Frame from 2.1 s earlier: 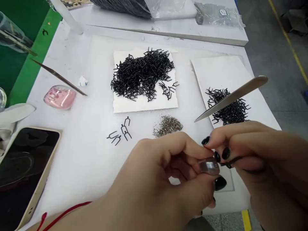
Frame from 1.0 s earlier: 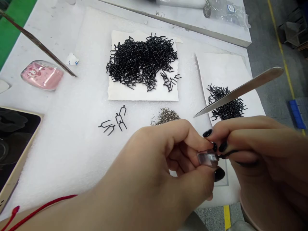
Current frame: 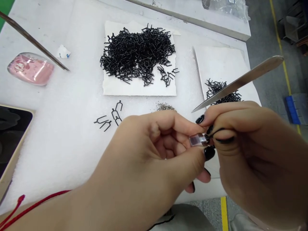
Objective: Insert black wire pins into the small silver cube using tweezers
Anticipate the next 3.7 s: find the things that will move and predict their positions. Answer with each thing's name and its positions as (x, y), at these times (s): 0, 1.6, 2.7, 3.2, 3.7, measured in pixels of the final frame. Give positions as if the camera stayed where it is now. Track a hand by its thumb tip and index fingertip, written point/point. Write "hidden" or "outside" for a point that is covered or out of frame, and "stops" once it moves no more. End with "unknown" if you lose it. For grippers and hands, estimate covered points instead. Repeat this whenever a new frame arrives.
small silver cube: (198, 140) (223, 171) (206, 152) stops
silver metal tweezers: hidden (241, 82) (247, 78) (247, 78) (221, 92)
black forked wire pin: (218, 132) (271, 130) (222, 142) (222, 149) hidden
left hand: (205, 155)/(208, 142) (228, 157)/(215, 138) (199, 158)/(230, 159) unknown
right hand: (212, 141)/(212, 155) (266, 131)/(252, 126) (217, 128)/(214, 147) (221, 132)/(222, 157) (250, 104)/(258, 121)

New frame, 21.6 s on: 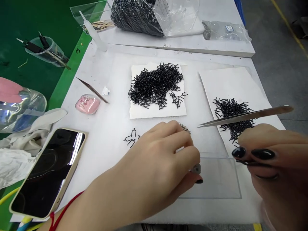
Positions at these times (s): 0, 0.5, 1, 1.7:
small silver cube: (195, 169) (213, 170) (207, 163) (205, 164)
left hand: (196, 168)/(192, 168) (214, 179)/(222, 169) (207, 169)/(209, 167) (205, 172)/(205, 169)

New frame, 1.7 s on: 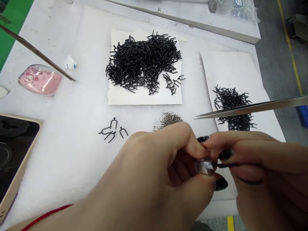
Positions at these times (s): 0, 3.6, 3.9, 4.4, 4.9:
small silver cube: (205, 167) (199, 161) (200, 162) (205, 162) (205, 175)
silver metal tweezers: (255, 108) hidden hidden hidden (292, 101)
black forked wire pin: (228, 166) (218, 157) (221, 157) hidden (244, 176)
left hand: (203, 176)/(207, 176) (213, 167)/(218, 168) (215, 168)/(221, 171) (203, 171)/(231, 159) unknown
right hand: (216, 184)/(209, 162) (205, 166)/(202, 153) unknown

